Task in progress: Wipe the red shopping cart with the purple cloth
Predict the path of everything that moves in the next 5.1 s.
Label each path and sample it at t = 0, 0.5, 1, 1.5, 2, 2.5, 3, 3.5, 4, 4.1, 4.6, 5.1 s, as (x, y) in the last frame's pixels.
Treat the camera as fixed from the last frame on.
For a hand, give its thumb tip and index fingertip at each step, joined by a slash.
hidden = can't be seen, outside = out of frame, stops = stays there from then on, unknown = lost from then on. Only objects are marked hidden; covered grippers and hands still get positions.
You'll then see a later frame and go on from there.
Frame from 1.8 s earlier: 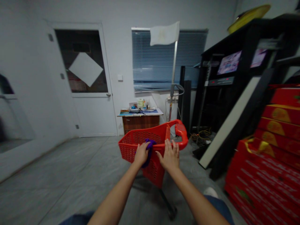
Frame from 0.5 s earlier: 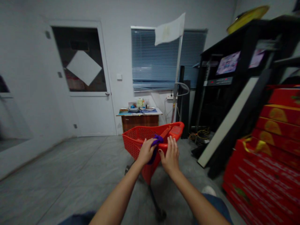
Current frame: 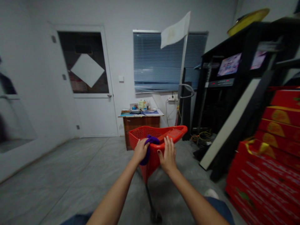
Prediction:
purple cloth: (149, 147) (143, 147) (141, 147) (145, 148) (139, 146) (143, 139) (144, 137) (139, 136) (137, 139) (139, 135) (139, 137) (139, 139)
left hand: (148, 142)/(151, 139) (143, 142)/(145, 139) (141, 141)/(143, 138) (146, 142)/(149, 139) (145, 147)/(149, 138) (144, 141)/(146, 135) (145, 141)/(146, 134) (142, 138)/(143, 134) (139, 136)/(140, 132) (143, 138)/(144, 133) (141, 138)/(142, 133) (140, 138)/(142, 133)
right hand: (158, 150)/(166, 137) (160, 146)/(166, 134) (167, 143)/(173, 133) (168, 143)/(171, 133) (162, 145)/(167, 134) (159, 148)/(164, 136) (157, 149)/(163, 136) (154, 148)/(161, 137) (161, 149)/(169, 137) (158, 150)/(167, 138) (152, 152)/(160, 138) (154, 154)/(162, 141)

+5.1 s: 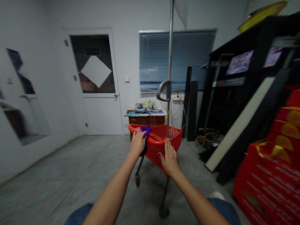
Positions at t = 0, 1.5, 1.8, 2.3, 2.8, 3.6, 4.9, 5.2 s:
red shopping cart: (157, 147) (160, 148) (160, 151) (157, 152) (155, 150) (153, 150) (149, 149) (147, 147)
purple cloth: (145, 137) (142, 148) (142, 149) (137, 146) (138, 146) (131, 146) (140, 147) (149, 154)
left hand: (146, 137)/(148, 132) (147, 157)/(151, 153) (151, 151)/(155, 146) (145, 144)/(147, 139) (143, 145)/(146, 140) (138, 144)/(140, 138) (141, 148)/(144, 143) (148, 153)/(151, 147)
right hand: (159, 152)/(167, 140) (163, 143)/(158, 141) (164, 144)/(161, 142) (164, 150)/(165, 145) (160, 152)/(162, 146) (164, 155)/(168, 147) (161, 164)/(166, 153) (159, 167)/(162, 155)

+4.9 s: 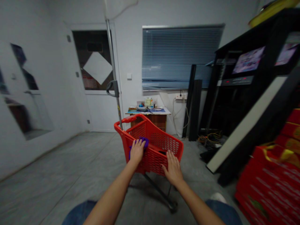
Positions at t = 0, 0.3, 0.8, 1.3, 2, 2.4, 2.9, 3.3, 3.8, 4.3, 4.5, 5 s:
purple cloth: (141, 146) (150, 152) (151, 155) (148, 156) (147, 162) (139, 155) (139, 158) (134, 157) (133, 157) (140, 158) (138, 161) (134, 156)
left hand: (142, 146)/(145, 141) (149, 151)/(152, 146) (151, 155)/(153, 150) (147, 157)/(151, 152) (147, 162)/(151, 156) (139, 152)/(142, 147) (139, 157)/(143, 151) (135, 157)/(138, 151) (133, 158)/(136, 151) (137, 159)/(140, 152) (142, 159)/(144, 153) (132, 158)/(135, 151)
right hand: (162, 163)/(167, 152) (160, 166)/(163, 154) (158, 169)/(161, 155) (159, 165)/(161, 154) (160, 162)/(160, 153) (158, 163)/(159, 155) (159, 159)/(160, 154) (149, 163)/(155, 153) (146, 162)/(152, 153) (154, 161)/(157, 153) (151, 161)/(153, 153) (152, 159)/(154, 155)

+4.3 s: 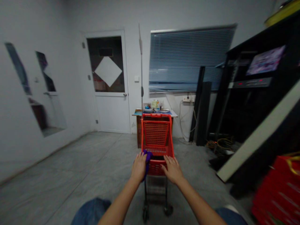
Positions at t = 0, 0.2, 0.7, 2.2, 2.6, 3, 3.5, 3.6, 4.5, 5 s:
red shopping cart: (157, 145) (155, 146) (155, 145) (160, 146) (161, 146) (162, 146) (164, 147) (165, 147) (171, 148) (173, 149)
purple cloth: (147, 160) (145, 163) (141, 158) (147, 159) (146, 160) (148, 165) (143, 162) (147, 166) stops
right hand: (161, 164)/(164, 156) (158, 164)/(160, 156) (159, 162)/(161, 157) (161, 161)/(162, 153) (160, 162)/(161, 154) (154, 164)/(157, 154) (153, 159)/(156, 150) (154, 160)/(158, 150) (161, 156)/(165, 149) (165, 155)/(168, 148)

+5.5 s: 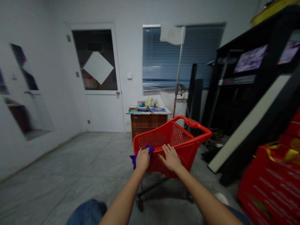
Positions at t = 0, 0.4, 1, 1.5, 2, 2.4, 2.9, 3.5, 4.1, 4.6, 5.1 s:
purple cloth: (141, 157) (140, 159) (140, 153) (143, 152) (149, 152) (161, 152) (157, 149) (164, 151) (169, 152) (160, 150) (157, 146)
left hand: (149, 152)/(150, 149) (145, 152)/(145, 151) (145, 150)/(147, 146) (146, 149)/(147, 145) (150, 151)/(152, 145) (160, 153)/(163, 145) (158, 150)/(160, 144) (163, 149)/(166, 143) (167, 149)/(171, 143) (160, 146)/(163, 141) (156, 143)/(160, 139)
right hand: (159, 153)/(164, 146) (163, 153)/(170, 145) (158, 154)/(164, 145) (164, 155)/(171, 146) (169, 153)/(176, 144) (168, 154)/(176, 144) (167, 157)/(175, 146) (173, 154)/(182, 144) (181, 155)/(196, 144) (183, 154)/(194, 142) (182, 150)/(187, 137)

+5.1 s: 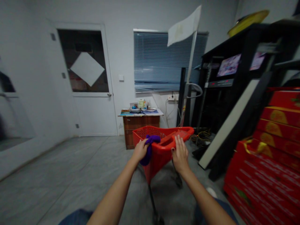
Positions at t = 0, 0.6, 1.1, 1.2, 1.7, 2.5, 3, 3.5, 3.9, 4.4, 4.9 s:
red shopping cart: (157, 151) (161, 151) (163, 151) (163, 150) (161, 148) (157, 148) (155, 147) stops
purple cloth: (149, 148) (149, 149) (149, 151) (147, 150) (145, 143) (144, 135) (142, 137) (142, 138) (150, 142) (146, 146) (147, 146)
left hand: (148, 144)/(152, 140) (149, 142)/(152, 140) (151, 141)/(153, 141) (148, 141)/(150, 141) (149, 146)/(152, 138) (146, 140)/(148, 133) (144, 135)/(145, 131) (143, 136)/(145, 132) (148, 142)/(151, 136) (143, 145)/(147, 139) (144, 147)/(148, 140)
right hand: (172, 149)/(176, 137) (173, 146)/(178, 135) (172, 146)/(176, 135) (175, 145)/(181, 134) (172, 145)/(177, 134) (165, 148)/(170, 136) (158, 150)/(163, 138) (167, 149)/(174, 138) (158, 153)/(166, 141) (157, 152)/(164, 140) (157, 149)/(162, 139)

